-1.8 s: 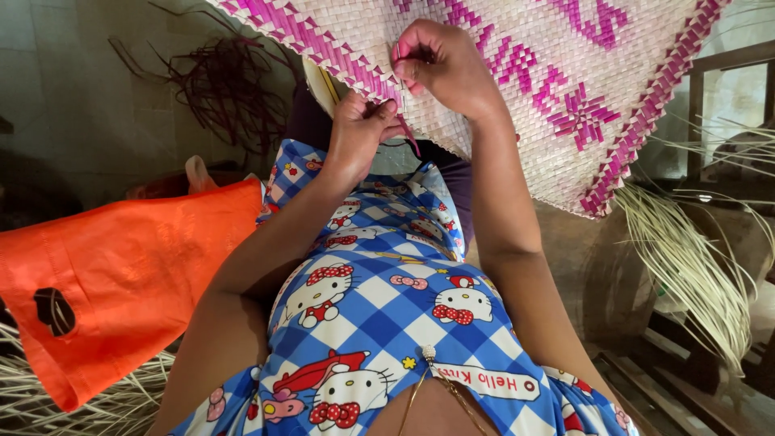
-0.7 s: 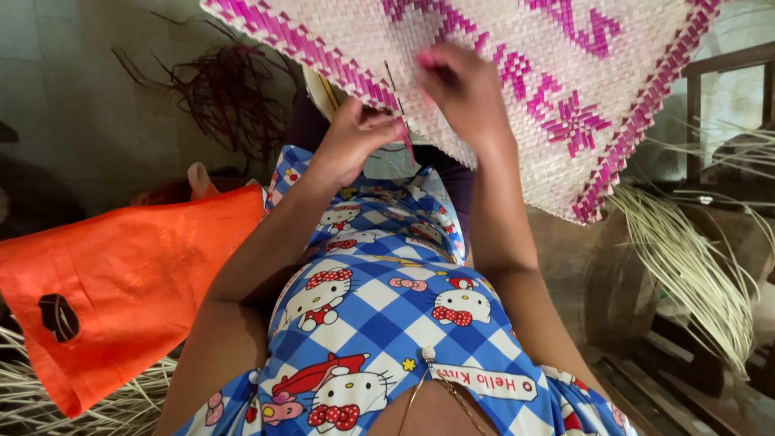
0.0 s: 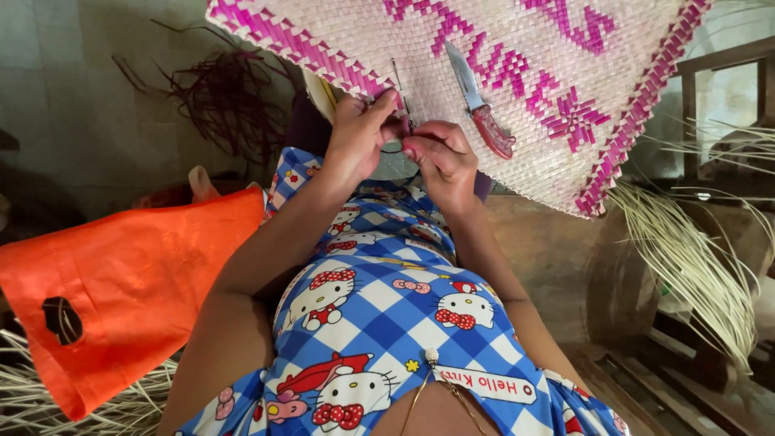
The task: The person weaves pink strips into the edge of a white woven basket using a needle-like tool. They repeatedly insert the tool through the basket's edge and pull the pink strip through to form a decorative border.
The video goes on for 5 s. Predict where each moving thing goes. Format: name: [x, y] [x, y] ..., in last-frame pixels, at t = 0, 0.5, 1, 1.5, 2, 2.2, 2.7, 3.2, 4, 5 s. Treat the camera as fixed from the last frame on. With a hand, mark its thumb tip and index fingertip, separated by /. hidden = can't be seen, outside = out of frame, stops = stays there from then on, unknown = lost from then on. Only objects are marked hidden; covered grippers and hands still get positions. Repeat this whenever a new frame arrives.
white woven basket with pink pattern: [503, 70] [491, 77] [467, 89] stops
pink strip: [406, 127] [401, 128] [402, 125] [397, 129] [397, 127] [397, 126] [396, 128] [391, 130] [387, 133] [381, 134]
left hand: [395, 95]/[392, 99] [384, 93]/[384, 97] [397, 128]/[408, 115] [395, 131]/[399, 129] [395, 129]/[394, 122] [391, 131]/[394, 123] [388, 132]/[385, 131] [382, 132]/[385, 129] stops
right hand: [407, 145]/[405, 141] [400, 148]/[398, 150] [407, 134]/[407, 129] [400, 135]/[399, 132] [389, 135]/[397, 130] [392, 132]/[397, 130] [393, 136]/[393, 134] [387, 134]/[391, 131] [385, 133]/[385, 132] [384, 133]/[382, 132]

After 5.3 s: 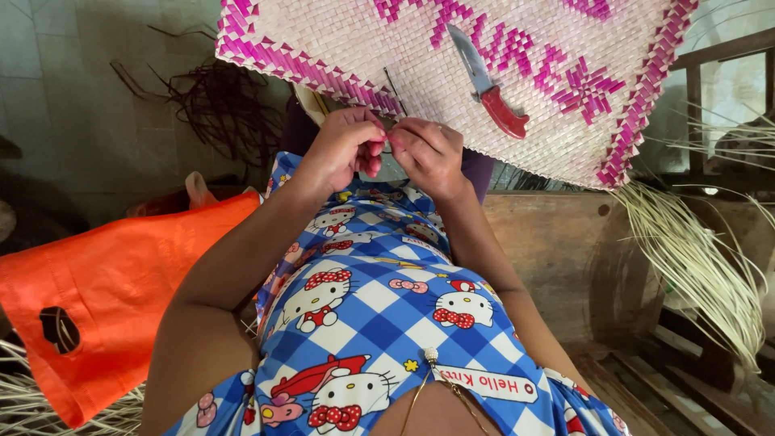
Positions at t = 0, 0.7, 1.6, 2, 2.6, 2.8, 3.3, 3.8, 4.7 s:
white woven basket with pink pattern: [484, 73] [484, 73] [484, 73] [484, 73] [467, 66] [466, 64] [465, 68] [461, 72] [467, 65]
pink strip: [387, 137] [394, 128] [412, 136] [413, 139] [413, 137] [413, 137] [419, 129] [402, 147] [410, 137]
left hand: [386, 134]/[385, 134] [391, 136]/[393, 135] [381, 111]/[394, 109] [374, 83]/[379, 82] [359, 75]/[385, 73] [374, 69]/[383, 75] [380, 66]/[385, 53] [371, 59]/[375, 48] [441, 103]/[452, 82]
right hand: [394, 137]/[393, 136] [398, 132]/[393, 129] [412, 151]/[413, 149] [414, 148]/[415, 146] [425, 143]/[425, 143] [422, 140]/[422, 143] [422, 132]/[424, 133] [401, 154]/[405, 151] [408, 145]/[407, 143]

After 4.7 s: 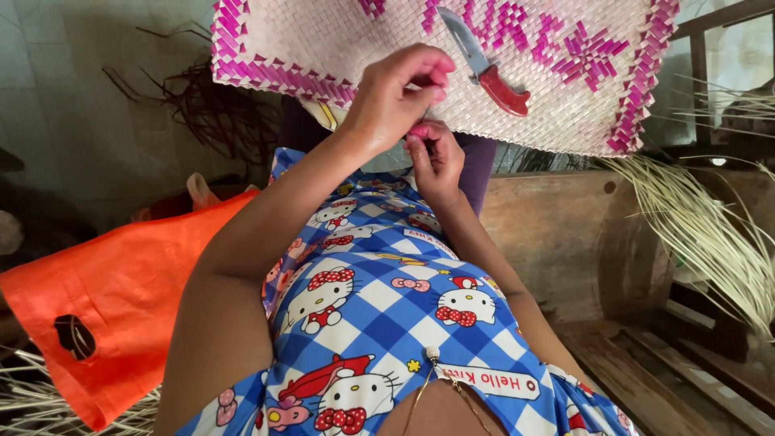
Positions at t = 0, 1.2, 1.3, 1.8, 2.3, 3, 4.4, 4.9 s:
thin metal needle tool: hidden [383, 79] [383, 80] [386, 85] [387, 83] [396, 97] [401, 102] [403, 98]
left hand: [442, 94]/[450, 72] [365, 55]/[369, 66] [367, 55]/[372, 67] [373, 62]/[376, 72] [374, 60]/[380, 66] [376, 73]/[386, 81] [376, 73]/[393, 78] [376, 79]/[391, 79]

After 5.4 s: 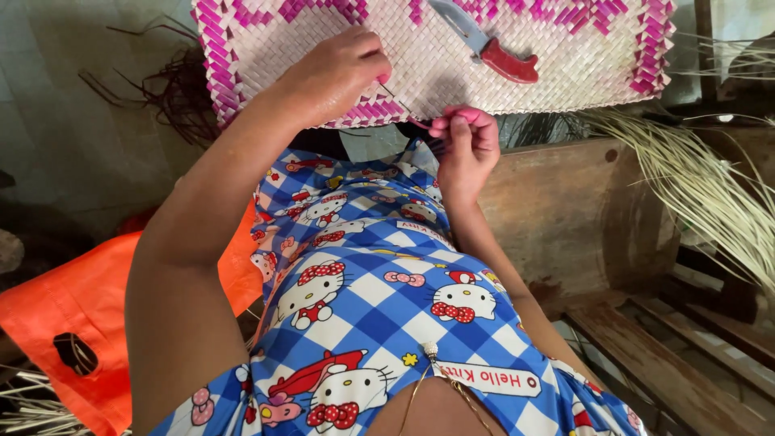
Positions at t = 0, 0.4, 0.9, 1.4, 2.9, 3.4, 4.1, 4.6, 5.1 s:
left hand: [369, 79]/[379, 75] [373, 75]/[382, 74] [350, 68]/[377, 62] [357, 80]/[371, 77] [368, 61]/[383, 67] [370, 64]/[383, 69] [365, 71]/[377, 75] stops
right hand: [456, 120]/[455, 119] [423, 132]/[431, 127] [427, 128]/[428, 116] [420, 128]/[422, 117] [437, 110]/[440, 104] [422, 122]/[423, 127] [426, 120]/[426, 127] [427, 116]/[427, 131] [427, 120]/[422, 124]

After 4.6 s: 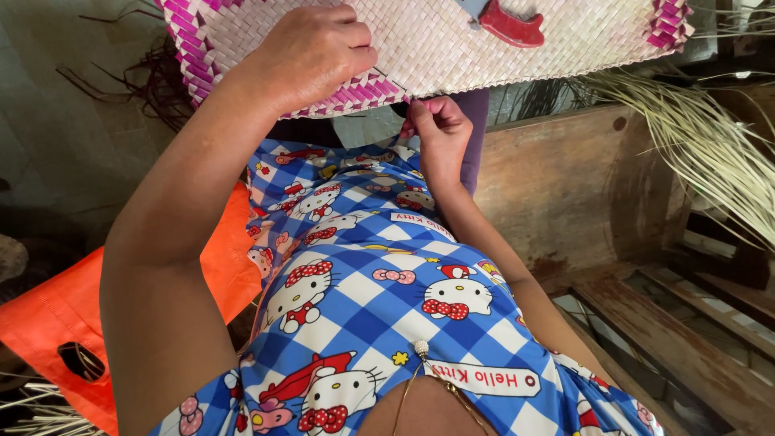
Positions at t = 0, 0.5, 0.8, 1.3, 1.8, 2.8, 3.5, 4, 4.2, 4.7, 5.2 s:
thin metal needle tool: [389, 81] [388, 80] hidden hidden hidden [364, 58] stops
left hand: [348, 53]/[363, 56] [345, 54]/[362, 58] [390, 77]/[404, 71] [413, 95]/[413, 89] [416, 83]/[404, 95] [411, 104]/[405, 112] [416, 101]/[411, 109] [416, 96]/[418, 108] [418, 99]/[416, 112] [419, 104]/[414, 110] [410, 99]/[416, 106]
right hand: [417, 102]/[417, 118] [417, 106]/[412, 111] [416, 111]/[419, 105] [425, 104]/[425, 101] [428, 100]/[422, 100] [420, 110]/[423, 104] stops

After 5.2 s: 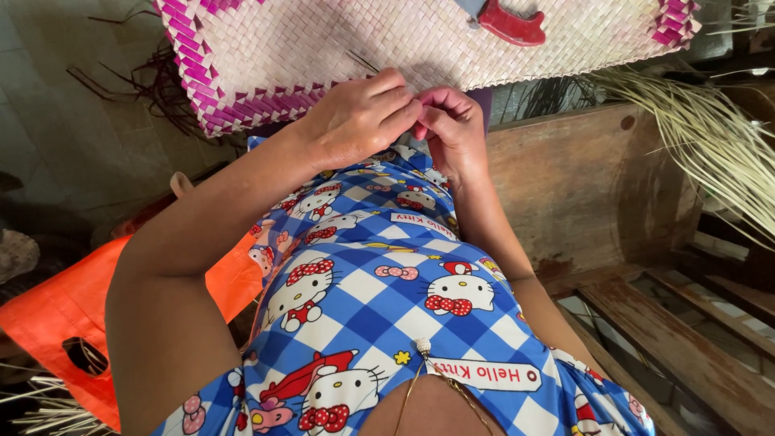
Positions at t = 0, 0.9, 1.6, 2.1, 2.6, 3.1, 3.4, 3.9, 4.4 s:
white woven basket with pink pattern: [430, 36] [430, 36] [430, 36] [430, 36] [430, 36] [432, 40] [433, 44] [433, 51] [432, 52]
thin metal needle tool: [362, 61] [362, 61] [362, 61] [362, 61] [394, 84] [397, 85] [399, 87] stops
left hand: [405, 98]/[411, 105] [414, 100]/[417, 100] [415, 103]/[414, 102] [408, 101]/[409, 106] [370, 74]/[380, 61] [348, 60]/[363, 62] [357, 64]/[366, 69] [347, 74]/[360, 75] [349, 73]/[360, 77]

